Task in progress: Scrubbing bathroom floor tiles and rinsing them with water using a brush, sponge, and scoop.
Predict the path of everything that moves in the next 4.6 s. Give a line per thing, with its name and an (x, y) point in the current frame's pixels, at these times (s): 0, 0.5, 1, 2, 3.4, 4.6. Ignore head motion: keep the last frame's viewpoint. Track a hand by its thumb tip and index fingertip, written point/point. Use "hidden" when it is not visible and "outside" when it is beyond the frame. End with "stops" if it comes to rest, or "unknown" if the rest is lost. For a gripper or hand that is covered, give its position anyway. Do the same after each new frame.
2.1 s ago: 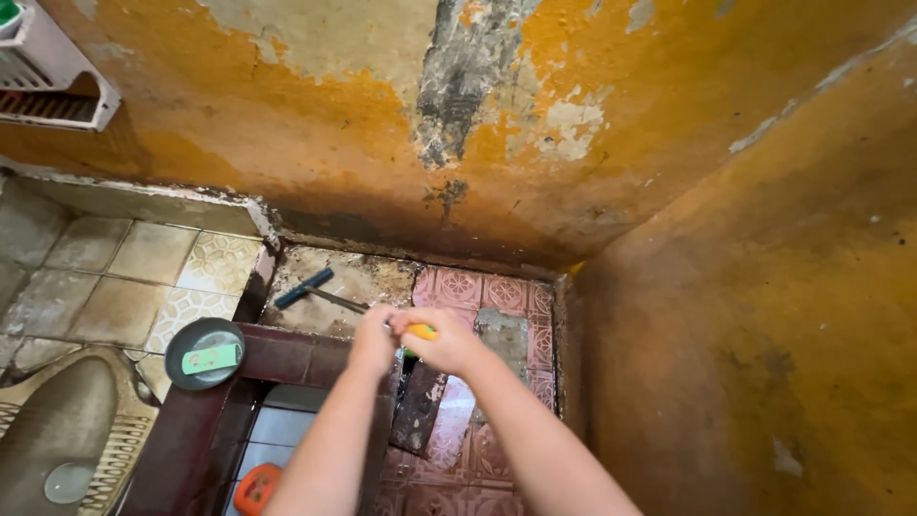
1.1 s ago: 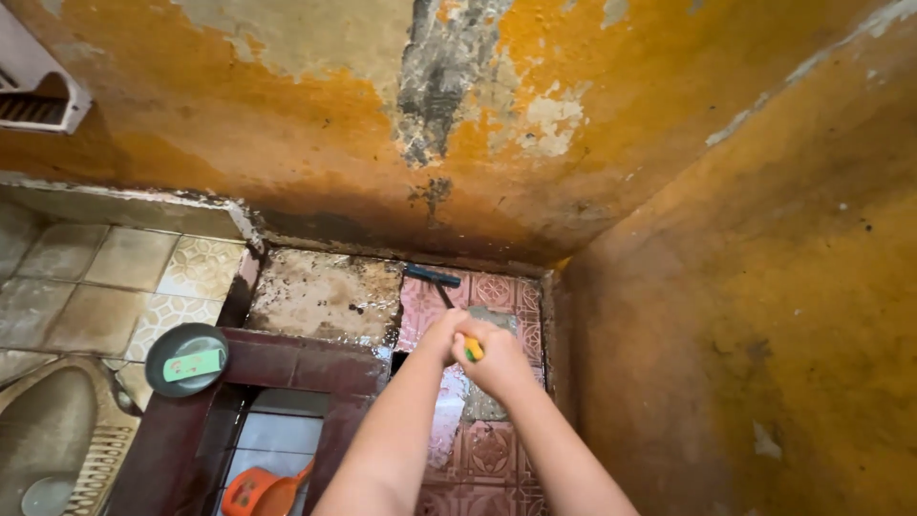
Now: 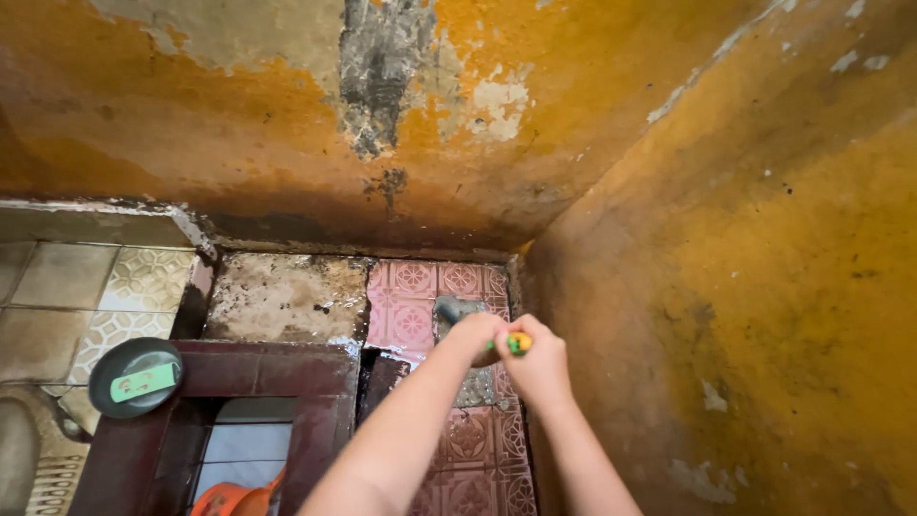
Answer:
long-handled floor brush with yellow-green grip: (483, 330) (456, 318) (421, 334) (490, 355) (392, 307) (301, 311)
left hand: (503, 347)/(499, 349) (481, 328)/(482, 329) (447, 348)/(448, 350) (509, 365)/(506, 367) (420, 306)/(427, 298) (342, 327)/(351, 319)
right hand: (499, 335)/(503, 335) (491, 312)/(489, 311) (448, 344)/(444, 344) (508, 350)/(506, 356) (420, 297)/(419, 295) (341, 339)/(333, 333)

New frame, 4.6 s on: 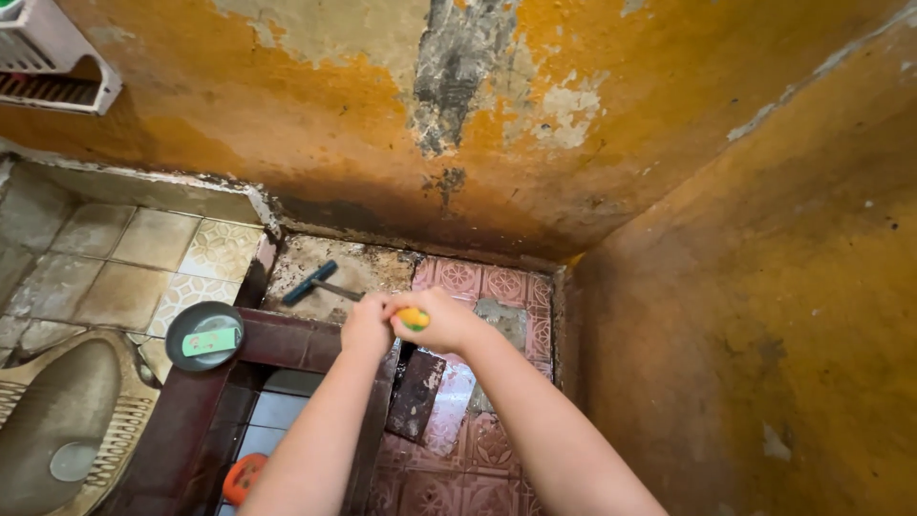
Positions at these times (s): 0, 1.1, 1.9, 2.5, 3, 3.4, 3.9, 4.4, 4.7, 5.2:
long-handled floor brush with yellow-green grip: (355, 297) (537, 365) (479, 340) (473, 331) (476, 382) (537, 350) (525, 375) (507, 320) (473, 327) (508, 339)
left hand: (390, 317)/(399, 310) (568, 395)/(565, 400) (512, 367)/(512, 371) (514, 355)/(519, 345) (514, 395)/(512, 397) (569, 377)/(568, 379) (535, 380)/(527, 379) (522, 340)/(531, 339) (479, 344)/(484, 350) (541, 349)/(552, 342)
right hand: (391, 328)/(385, 322) (566, 399)/(565, 395) (516, 381)/(508, 373) (534, 354)/(528, 348) (536, 404)/(528, 411) (574, 392)/(580, 387) (564, 389)/(567, 405) (552, 340)/(547, 335) (493, 365)/(486, 358) (564, 343)/(559, 339)

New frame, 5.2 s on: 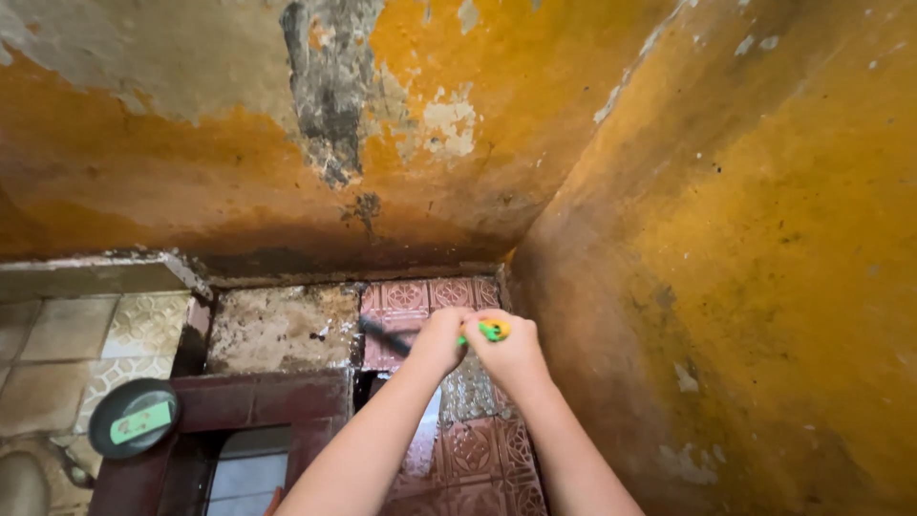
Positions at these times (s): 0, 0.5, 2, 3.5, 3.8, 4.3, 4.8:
long-handled floor brush with yellow-green grip: (427, 338) (483, 356) (526, 406) (63, 310) (65, 331) (94, 340) (145, 323)
left hand: (465, 341)/(475, 332) (509, 368)/(515, 373) (547, 405)/(554, 408) (115, 312)/(105, 289) (69, 317)/(72, 298) (107, 322)/(113, 315) (149, 312)/(168, 308)
right hand: (469, 328)/(465, 326) (510, 371)/(507, 367) (582, 393)/(580, 412) outside outside outside (55, 335)/(58, 306)

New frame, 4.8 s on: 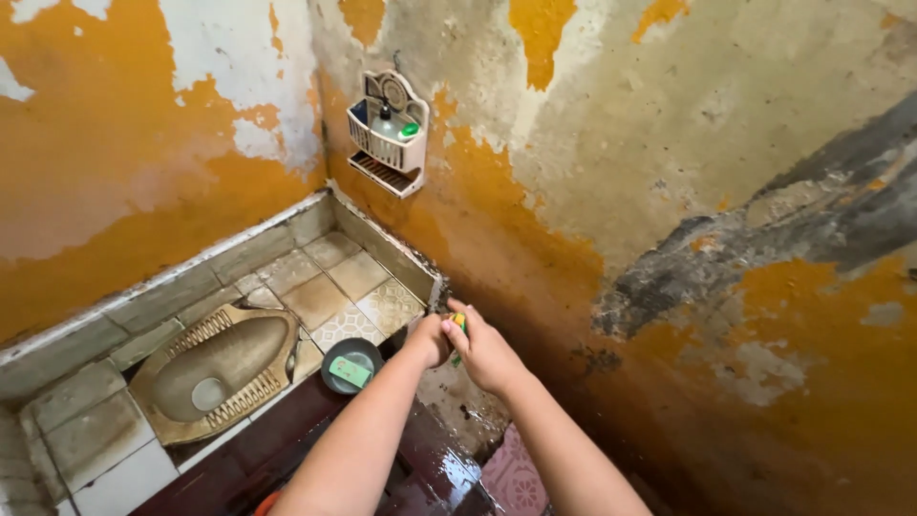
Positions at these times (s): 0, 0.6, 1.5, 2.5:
long-handled floor brush with yellow-green grip: (456, 337) (439, 347) (463, 340) (499, 343)
left hand: (449, 324)/(456, 328) (439, 356)/(441, 341) (459, 332)/(461, 328) (505, 344)/(514, 345)
right hand: (444, 322)/(447, 301) (420, 333)/(418, 325) (448, 325)/(447, 321) (498, 337)/(496, 335)

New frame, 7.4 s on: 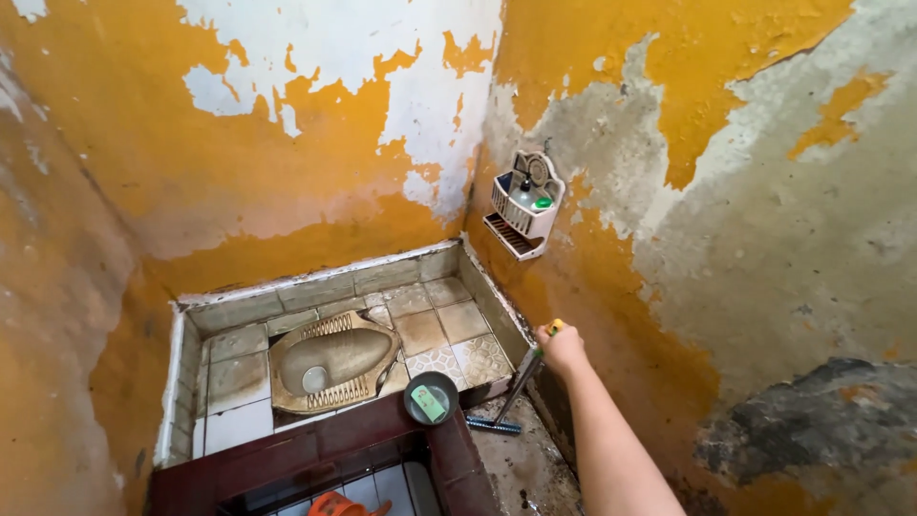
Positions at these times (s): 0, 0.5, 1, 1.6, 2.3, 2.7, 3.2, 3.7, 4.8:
long-handled floor brush with yellow-green grip: (521, 380) (519, 385) (546, 405) (601, 420) (562, 444) (559, 438) (557, 426) stops
right hand: (536, 330)/(545, 333) (526, 337)/(534, 349) (576, 359)/(585, 358) (582, 400)/(590, 375) (543, 374)/(557, 391) (547, 380)/(547, 381) stops

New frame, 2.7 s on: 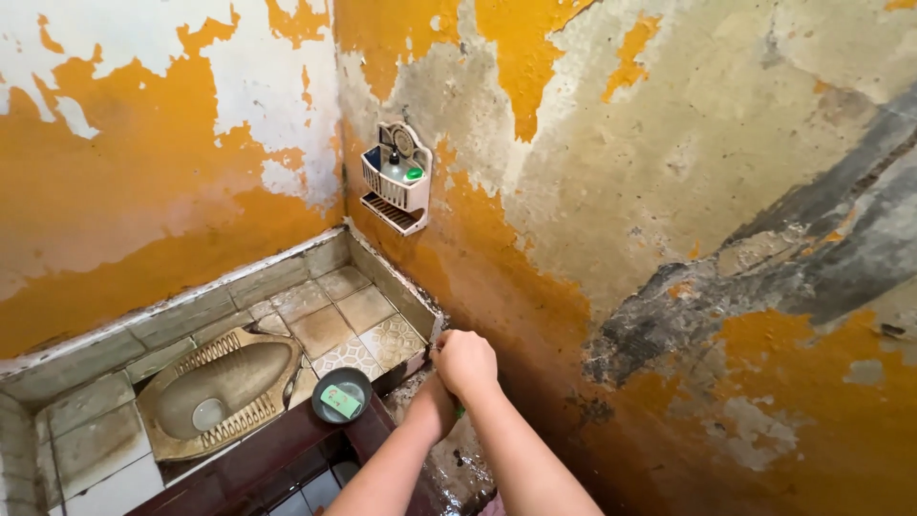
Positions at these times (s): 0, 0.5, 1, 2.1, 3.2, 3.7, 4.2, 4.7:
long-handled floor brush with yellow-green grip: (457, 404) (455, 393) (451, 393) (450, 394) hidden hidden (433, 424) (433, 424)
left hand: (436, 410)/(441, 409) (439, 408)/(442, 410) (434, 409)/(440, 407) (453, 406)/(445, 401) (479, 343)/(465, 299) (500, 375)/(456, 302) (477, 371)/(413, 299) (430, 389)/(379, 325)
right hand: (437, 352)/(437, 354) (439, 356)/(439, 351) (439, 355)/(435, 349) (435, 354)/(437, 350) (443, 349)/(436, 311) (440, 346)/(446, 302) (427, 353)/(466, 303) (426, 354)/(469, 322)

